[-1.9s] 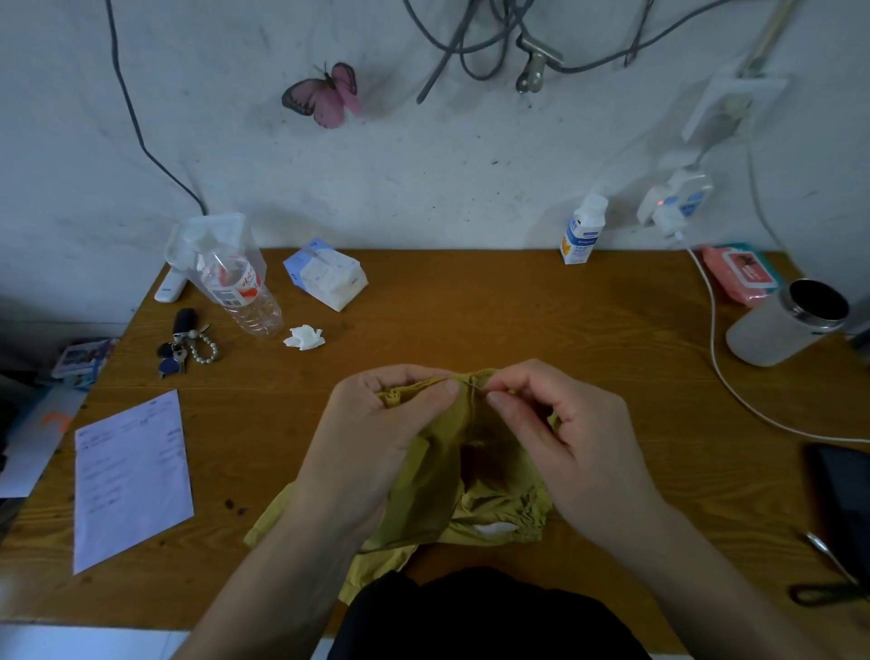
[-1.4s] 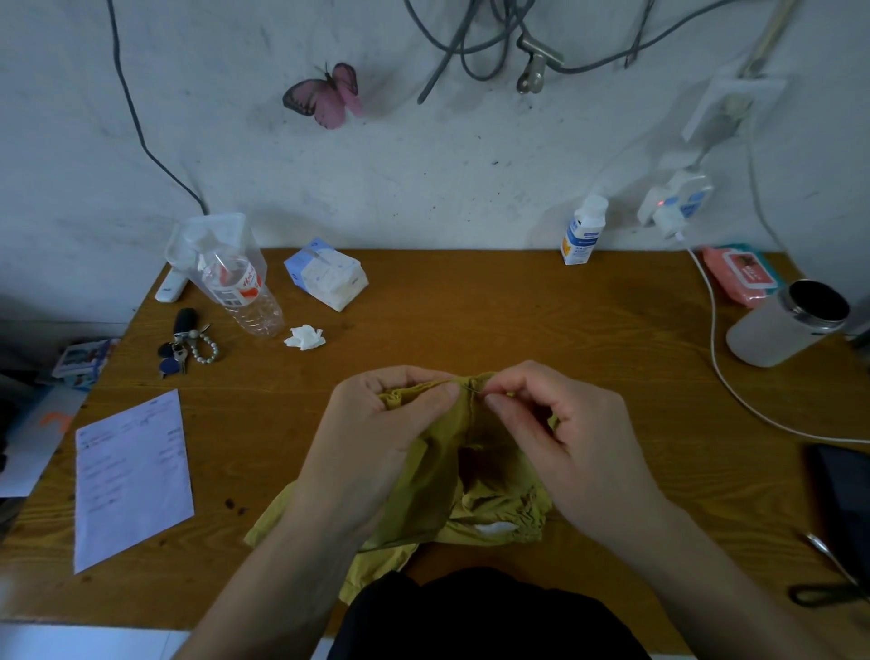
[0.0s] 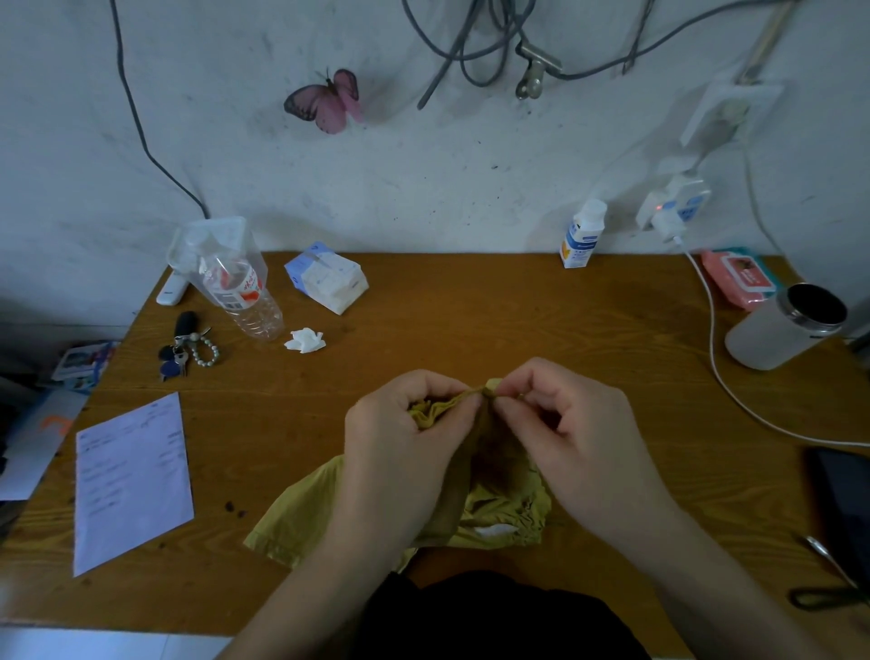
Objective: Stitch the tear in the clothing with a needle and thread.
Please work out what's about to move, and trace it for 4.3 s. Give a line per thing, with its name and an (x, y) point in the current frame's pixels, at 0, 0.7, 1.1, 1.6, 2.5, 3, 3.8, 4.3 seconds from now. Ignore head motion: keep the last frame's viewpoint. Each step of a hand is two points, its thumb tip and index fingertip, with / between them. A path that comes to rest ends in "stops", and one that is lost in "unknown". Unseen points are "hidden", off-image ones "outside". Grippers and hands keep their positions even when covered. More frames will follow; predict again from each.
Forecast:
mustard yellow shorts: (459, 483) (453, 491) (455, 496) (451, 492) (454, 489) (454, 485) (424, 467) (418, 465)
sewing needle with dark thread: (491, 395) (508, 422) (493, 415) (491, 400) (482, 387) (477, 378) (612, 324) (650, 383)
left hand: (474, 392)/(486, 399) (505, 433)/(507, 428) (505, 436)/(516, 433) (495, 422)/(504, 419) (495, 398)/(505, 414) (486, 384)/(506, 397) (408, 363)/(418, 360) (391, 356)/(399, 355)
right hand: (490, 395)/(486, 404) (514, 427)/(517, 440) (505, 415)/(507, 412) (495, 386)/(493, 378) (496, 371)/(482, 377) (495, 361)/(477, 370) (600, 344)/(599, 351) (646, 398)/(640, 399)

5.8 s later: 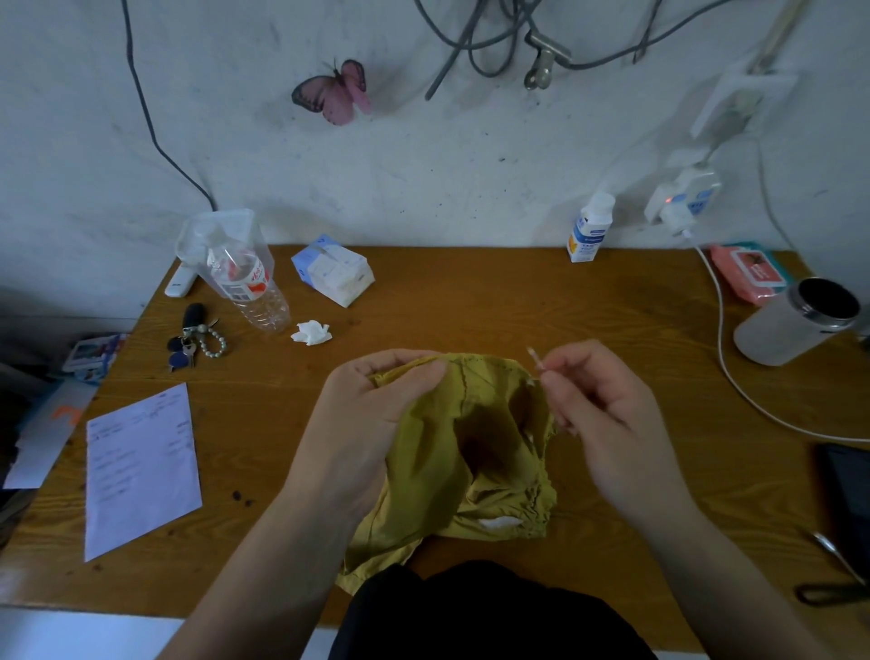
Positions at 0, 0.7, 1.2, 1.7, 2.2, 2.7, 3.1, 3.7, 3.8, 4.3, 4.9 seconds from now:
mustard yellow shorts: (438, 463) (439, 466) (439, 466) (442, 466) (444, 466) (458, 471) (462, 476) (451, 469) (451, 469) (447, 473) (446, 475)
sewing needle with dark thread: (536, 358) (477, 374) (477, 375) (478, 375) (480, 378) (486, 376) (480, 375) (497, 382) (500, 385) (503, 394) (507, 402)
left hand: (449, 372)/(460, 361) (457, 376)/(472, 370) (456, 374)/(474, 370) (463, 379)/(477, 375) (459, 373)/(476, 373) (462, 371)/(471, 371) (473, 378)/(484, 378) (484, 381)/(495, 380) (485, 386)/(496, 387) (489, 400)/(499, 397) (489, 409)/(498, 406)
right hand: (548, 366)/(534, 380) (489, 373)/(473, 375) (487, 375)/(473, 380) (484, 375)/(477, 386) (486, 376)/(472, 355) (484, 380)/(475, 384) (477, 380)/(467, 378) (500, 385)/(482, 396) (502, 390)/(484, 398) (506, 411)/(493, 411) (512, 412)/(498, 418)

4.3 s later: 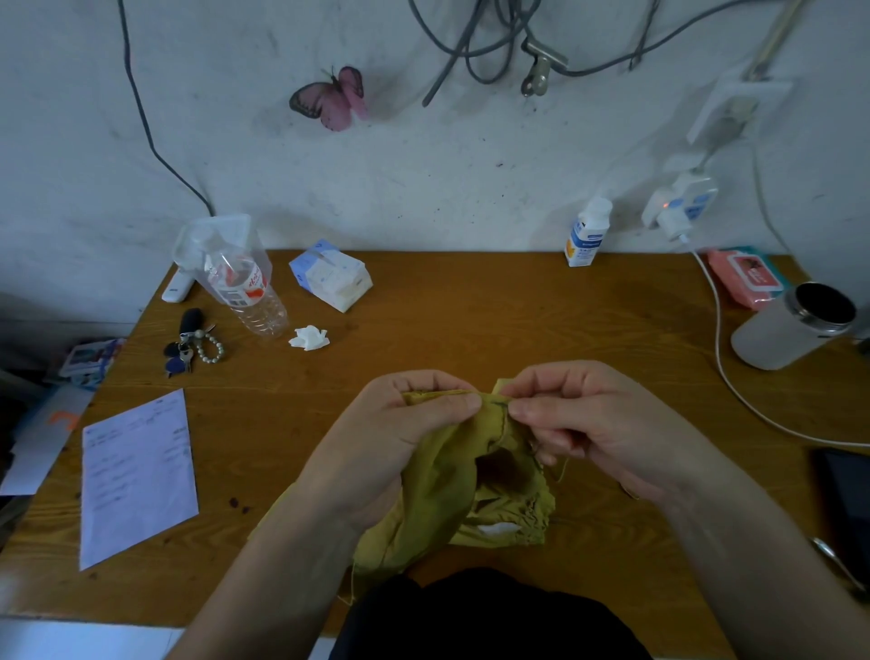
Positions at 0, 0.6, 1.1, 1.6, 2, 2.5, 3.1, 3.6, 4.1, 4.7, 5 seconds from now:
mustard yellow shorts: (444, 483) (443, 485) (451, 488) (451, 493) (443, 487) (443, 489) (446, 491) (458, 498) (458, 499) (430, 461) (423, 458)
sewing needle with dark thread: (500, 403) (504, 411) (499, 404) (496, 408) (489, 397) (488, 399) (474, 393) (494, 391) (479, 379) (656, 316) (693, 352)
left hand: (486, 410)/(496, 406) (486, 418)/(495, 415) (495, 418)/(506, 414) (497, 425)/(512, 427) (483, 411)/(493, 413) (490, 419)/(496, 415) (489, 406)/(500, 412) (510, 409)/(512, 421) (504, 404)/(518, 415) (410, 356)/(429, 355) (386, 350)/(403, 348)
right hand: (503, 420)/(491, 420) (510, 421)/(495, 428) (503, 409)/(501, 424) (503, 409)/(495, 401) (506, 400)/(489, 388) (489, 402)/(493, 416) (486, 380)/(477, 386) (505, 372)/(494, 384) (489, 363)/(477, 376) (649, 337)/(640, 344) (688, 366)/(681, 368)

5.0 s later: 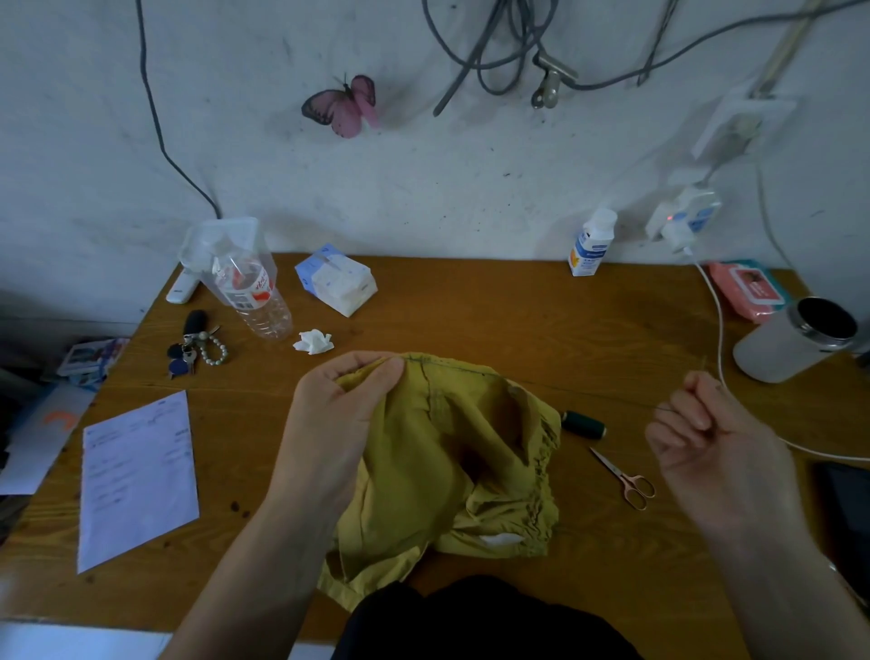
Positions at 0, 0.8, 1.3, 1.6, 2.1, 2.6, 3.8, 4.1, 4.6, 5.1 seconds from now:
mustard yellow shorts: (435, 465) (434, 465) (443, 477) (446, 480) (448, 483) (450, 486) (474, 491) (467, 491) (457, 495) (462, 500)
sewing needle with dark thread: (703, 365) (691, 409) (511, 375) (475, 391) (478, 393) (480, 400) (492, 394) (496, 401) (512, 417) (523, 428)
left hand: (399, 356)/(417, 355) (400, 352)/(411, 348) (449, 384)/(467, 377) (459, 391)/(478, 390) (465, 396)/(479, 393) (462, 392)/(481, 395) (485, 391)/(499, 392) (484, 391)/(493, 397) (506, 418)/(508, 421) (510, 433)/(517, 434)
right hand: (698, 378)/(691, 381) (696, 416)/(685, 414) (525, 384)/(513, 392) (494, 389)/(471, 385) (490, 393)/(470, 392) (485, 401)/(453, 383) (491, 395)/(473, 383) (499, 403)/(475, 400) (510, 419)/(494, 427) (531, 434)/(509, 447)

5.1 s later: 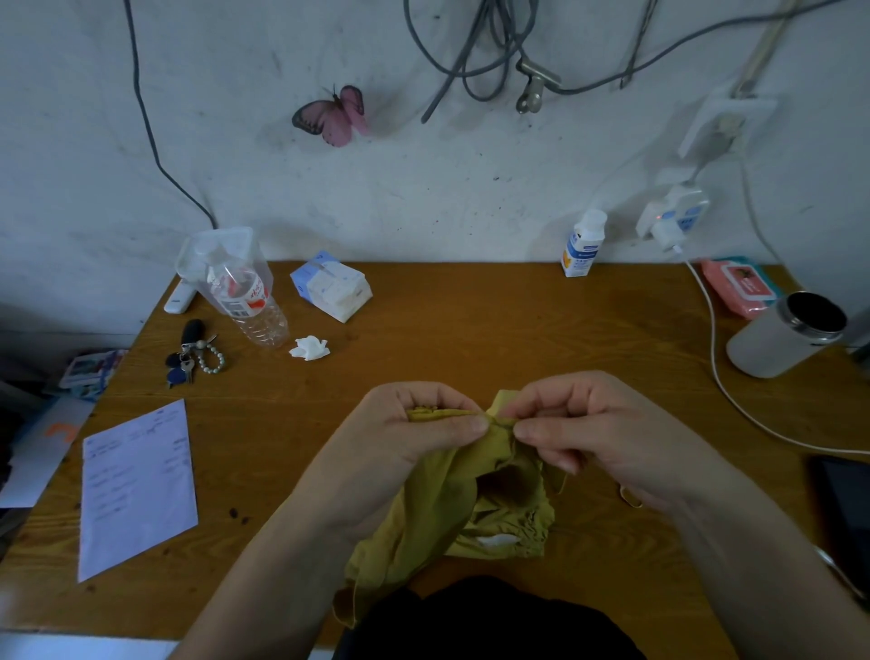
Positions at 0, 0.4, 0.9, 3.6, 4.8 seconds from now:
mustard yellow shorts: (444, 497) (447, 503) (448, 499) (463, 511) (419, 470)
sewing needle with dark thread: (504, 425) (509, 432) (496, 423) (524, 333) (705, 371)
left hand: (490, 430)/(498, 430) (498, 440)/(503, 435) (489, 432)/(502, 430) (502, 409)/(515, 424) (379, 361)/(397, 358)
right hand: (513, 431)/(491, 444) (509, 433)/(504, 451) (498, 424)/(501, 443) (508, 350)/(488, 368) (709, 382)/(701, 377)

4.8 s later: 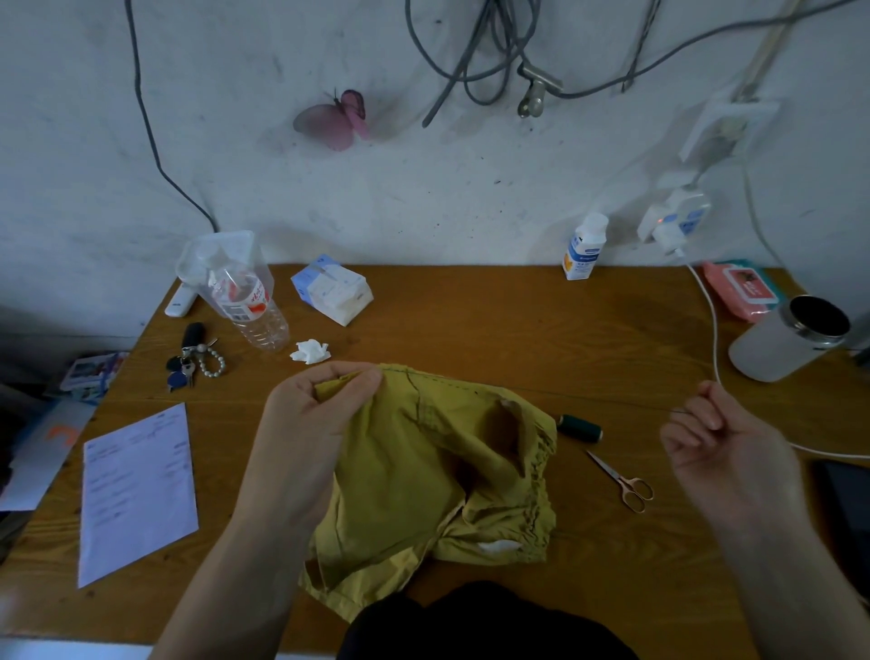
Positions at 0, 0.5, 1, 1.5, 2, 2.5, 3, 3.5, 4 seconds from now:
mustard yellow shorts: (421, 479) (430, 480) (443, 490) (445, 491) (448, 494) (451, 499) (474, 516) (456, 502) (453, 507)
sewing needle with dark thread: (708, 377) (682, 360) (472, 403) (482, 405) (481, 411) (491, 424) (488, 424) (494, 422) (508, 437)
left hand: (381, 368)/(399, 365) (398, 375)/(417, 371) (451, 401)/(475, 396) (458, 407)/(485, 404) (463, 409)/(486, 409) (466, 411)/(480, 422) (484, 429)/(496, 426) (481, 415)/(486, 424) (501, 439)/(508, 442)
right hand: (712, 388)/(705, 383) (690, 371)/(676, 365) (490, 408)/(472, 409) (491, 405)/(472, 406) (486, 408)/(474, 409) (489, 421)/(481, 445) (481, 428)/(476, 436) (497, 422)/(476, 427) (521, 441)/(494, 451)

